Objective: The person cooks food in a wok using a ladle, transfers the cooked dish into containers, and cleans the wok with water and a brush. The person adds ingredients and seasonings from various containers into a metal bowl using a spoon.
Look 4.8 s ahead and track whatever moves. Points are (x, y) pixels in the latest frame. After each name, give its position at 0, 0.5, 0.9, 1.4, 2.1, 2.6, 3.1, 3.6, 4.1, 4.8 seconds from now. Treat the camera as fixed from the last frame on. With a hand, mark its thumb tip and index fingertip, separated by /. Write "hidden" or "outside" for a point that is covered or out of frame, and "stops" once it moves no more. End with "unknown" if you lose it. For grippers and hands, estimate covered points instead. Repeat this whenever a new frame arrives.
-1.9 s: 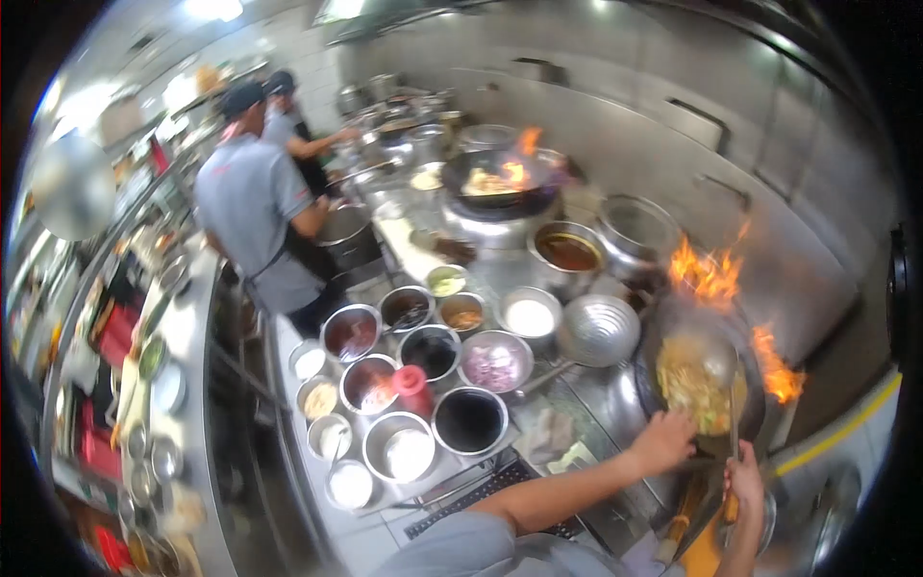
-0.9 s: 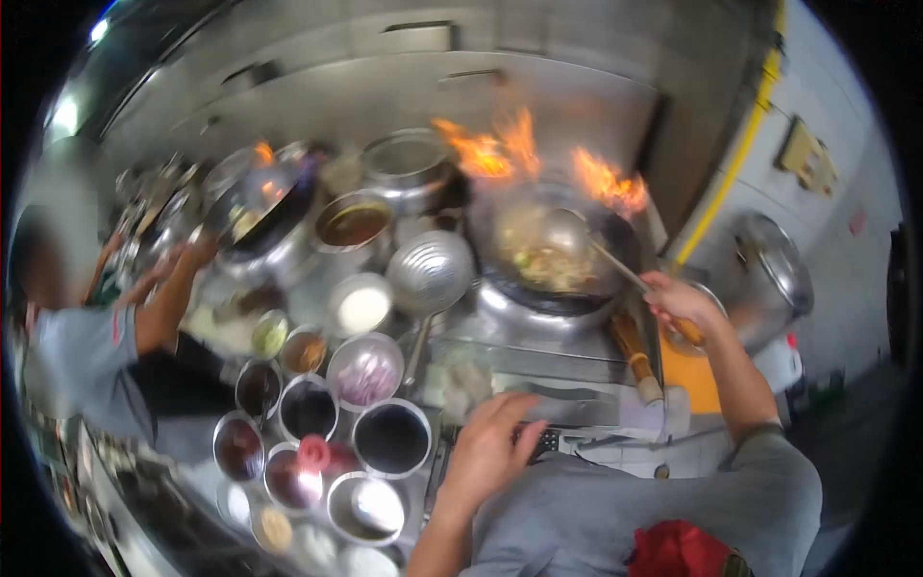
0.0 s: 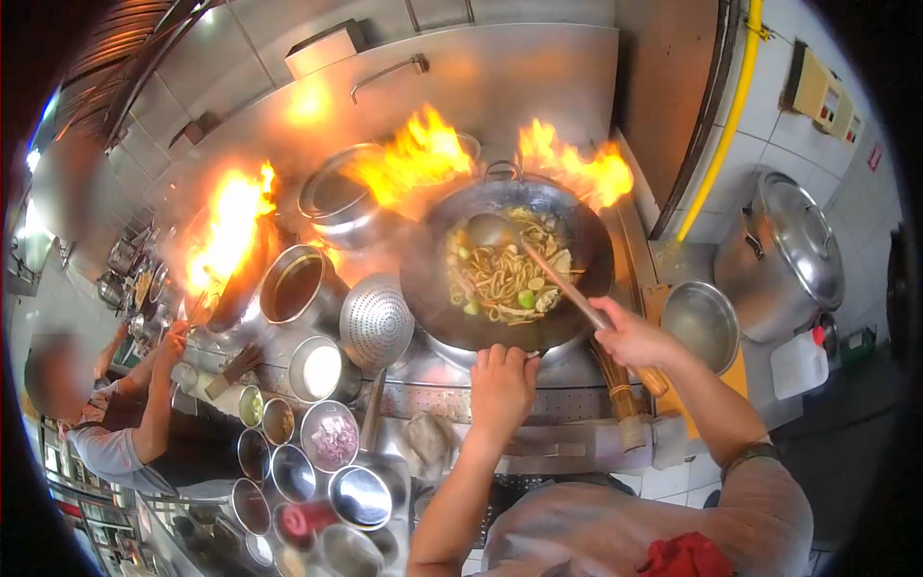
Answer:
long steel ladle with wooden handle: (554, 280) (575, 305) (578, 313) (577, 293) (589, 306) (593, 291) (564, 290) (588, 298) (605, 286) (428, 326)
left hand: (535, 368)/(523, 359) (488, 486)/(470, 458) (460, 498)/(446, 476) (437, 500)/(424, 479) (541, 370)/(527, 370) (548, 365)/(533, 370) (544, 423)/(529, 392) (509, 503)/(500, 484) (500, 499)/(491, 482) (458, 536)/(446, 521)
right hand: (604, 336)/(597, 306) (626, 362)/(617, 333) (622, 370)/(615, 337) (610, 353)/(603, 327) (641, 366)/(631, 337) (633, 347)/(625, 317) (618, 346)/(608, 317) (645, 347)/(634, 322) (642, 336)/(631, 308) (514, 396)/(497, 356)

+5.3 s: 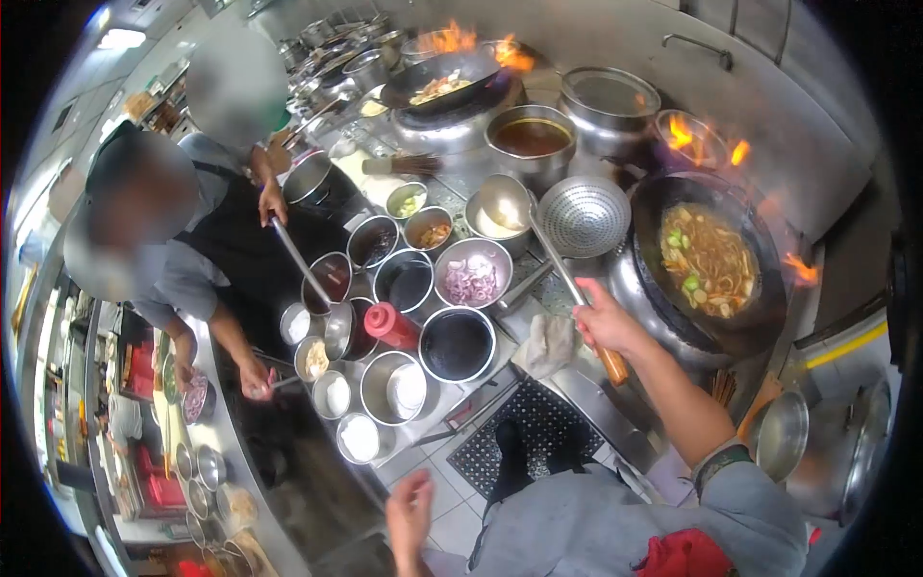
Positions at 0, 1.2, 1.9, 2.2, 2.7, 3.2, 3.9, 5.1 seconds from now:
long steel ladle with wooden handle: (554, 263) (752, 333) (773, 325) (762, 327) (751, 317) (744, 320) (753, 313) (749, 314)
left hand: (426, 486)/(424, 475) (551, 440)/(557, 425) (717, 351)/(712, 341) (691, 360)/(697, 326) (475, 282)/(473, 263) (476, 283)/(470, 271) (710, 349)/(704, 340) (535, 302)/(532, 274)
right hand: (574, 312)/(572, 287) (746, 382)/(753, 360) (774, 386)/(776, 363) (770, 395)/(773, 367) (755, 392)/(762, 362) (747, 378)/(752, 354) (755, 388)/(761, 362) (749, 384)/(756, 359)

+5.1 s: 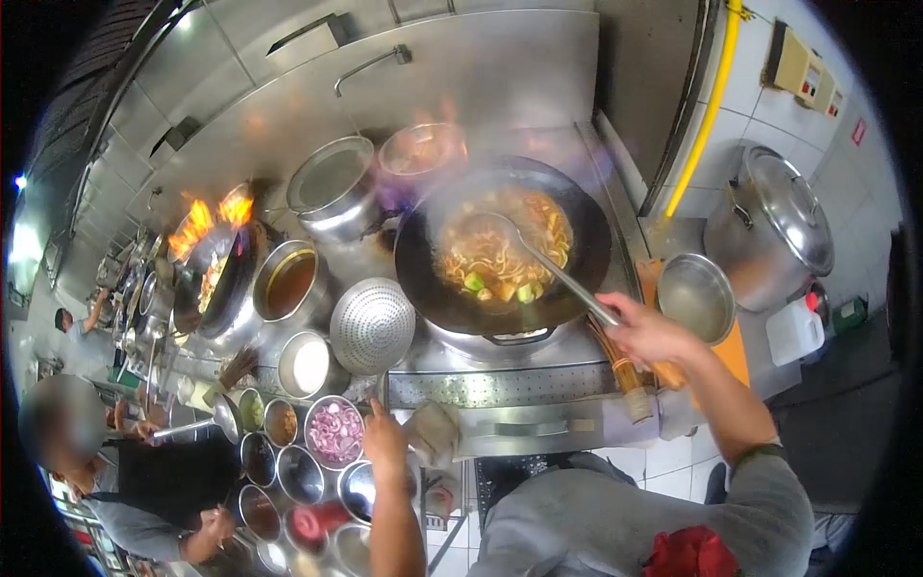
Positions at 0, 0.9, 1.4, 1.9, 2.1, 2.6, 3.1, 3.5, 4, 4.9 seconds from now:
long steel ladle with wooden handle: (560, 276) (589, 261) (559, 274) (577, 286) (564, 260) (555, 278) (591, 279) (596, 263) (590, 252) (564, 267)
left hand: (392, 418)/(371, 400) (499, 435)/(476, 412) (496, 440)/(482, 424) (465, 453)/(455, 438) (467, 448)/(459, 435) (459, 452)/(450, 437) (452, 452)/(443, 439) (452, 453)/(445, 440) (450, 472)/(440, 462) (516, 479)/(508, 471)
right hand: (611, 330)/(601, 298) (633, 317)/(623, 290) (606, 320)/(596, 293) (632, 331)/(619, 304) (608, 318)/(600, 290) (614, 332)/(604, 305) (639, 333)/(628, 302) (638, 318)/(631, 289) (623, 310)/(616, 282) (608, 319)/(601, 289)

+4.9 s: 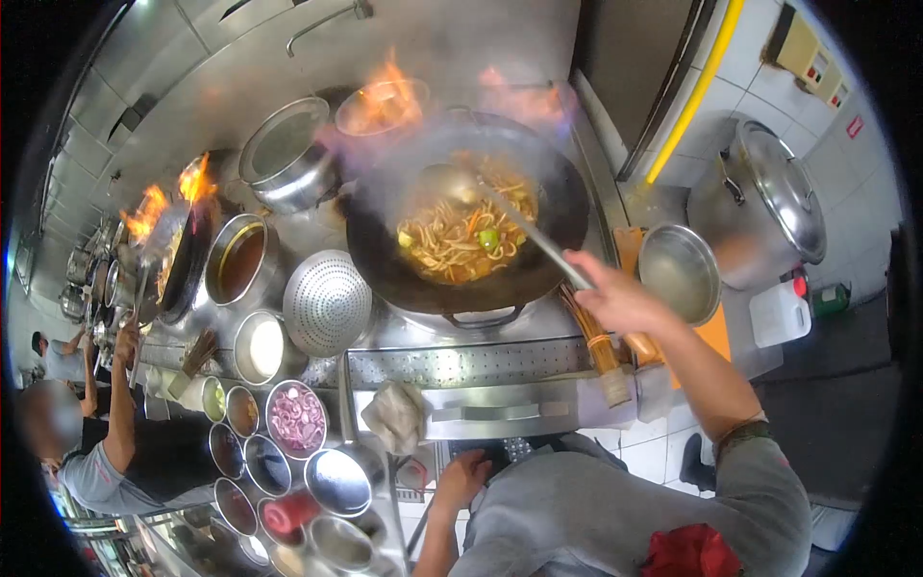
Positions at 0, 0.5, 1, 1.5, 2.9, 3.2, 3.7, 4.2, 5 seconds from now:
long steel ladle with wooden handle: (535, 238) (540, 247) (564, 228) (539, 229) (554, 227) (555, 237) (546, 254) (563, 192) hidden
left hand: (487, 465)/(478, 455) (483, 464)/(476, 456) (486, 467)/(473, 454) (497, 455)/(488, 447) (529, 326)/(509, 322) (529, 471)/(518, 449) (512, 435)/(502, 414) (479, 481)/(457, 464) unknown
right hand: (585, 299)/(578, 264) (609, 308)/(598, 274) (620, 291)/(605, 256) (598, 289)/(586, 255) (614, 286)/(597, 253) (603, 303)/(592, 262) (595, 320)/(592, 277) (625, 288)/(614, 240) unknown

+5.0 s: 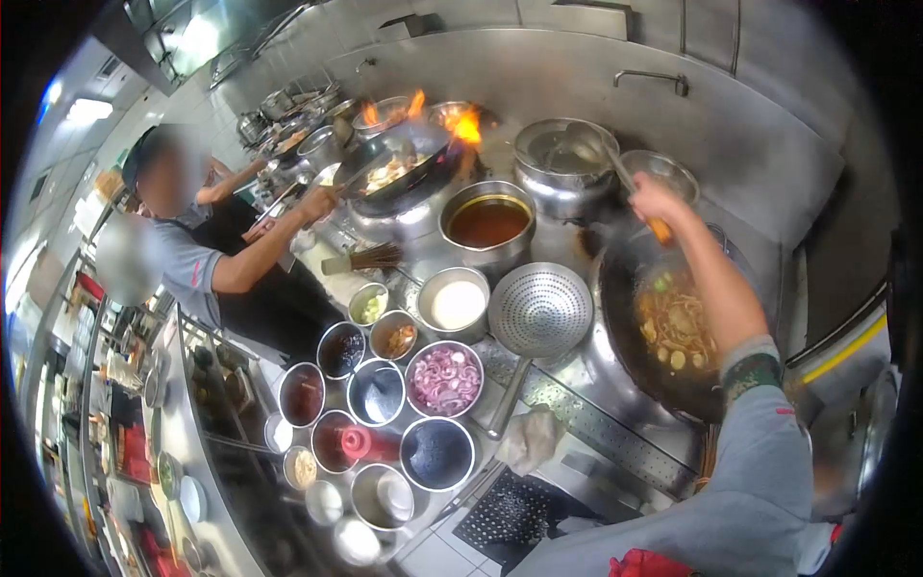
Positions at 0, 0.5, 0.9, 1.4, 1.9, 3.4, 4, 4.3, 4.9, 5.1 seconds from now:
long steel ladle with wooden handle: hidden hidden (195, 537) outside outside hidden outside outside (748, 438) (765, 418)

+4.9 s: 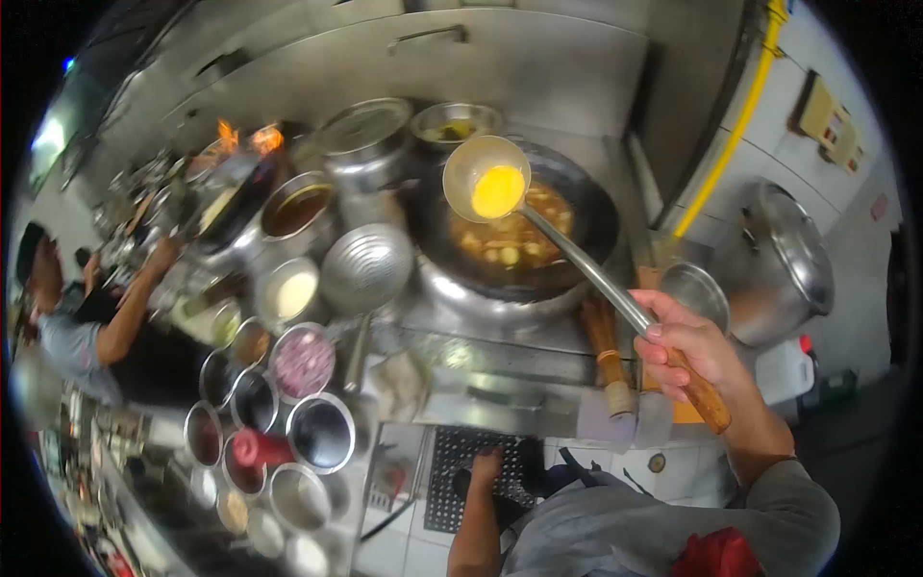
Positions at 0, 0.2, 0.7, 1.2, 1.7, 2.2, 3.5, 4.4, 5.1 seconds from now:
long steel ladle with wooden handle: (571, 255) (598, 242) (564, 209) (614, 192) (615, 212) (631, 220) (626, 223) (312, 225) (529, 202)
left hand: (502, 456)/(496, 451) (515, 431)/(509, 427) (487, 422)/(496, 422) (448, 468)/(444, 462) (468, 470)/(457, 463) (444, 450)/(438, 441) (449, 420)/(439, 405) (381, 470)/(375, 455) (384, 460)/(379, 446)
right hand: (651, 333)/(625, 301) (657, 304)/(639, 281) (614, 245)/(597, 233) (649, 230)/(638, 217) (665, 256)/(646, 242) (675, 270)/(660, 254) (680, 292)/(662, 270) (326, 255)/(327, 239) (561, 280)/(561, 246)

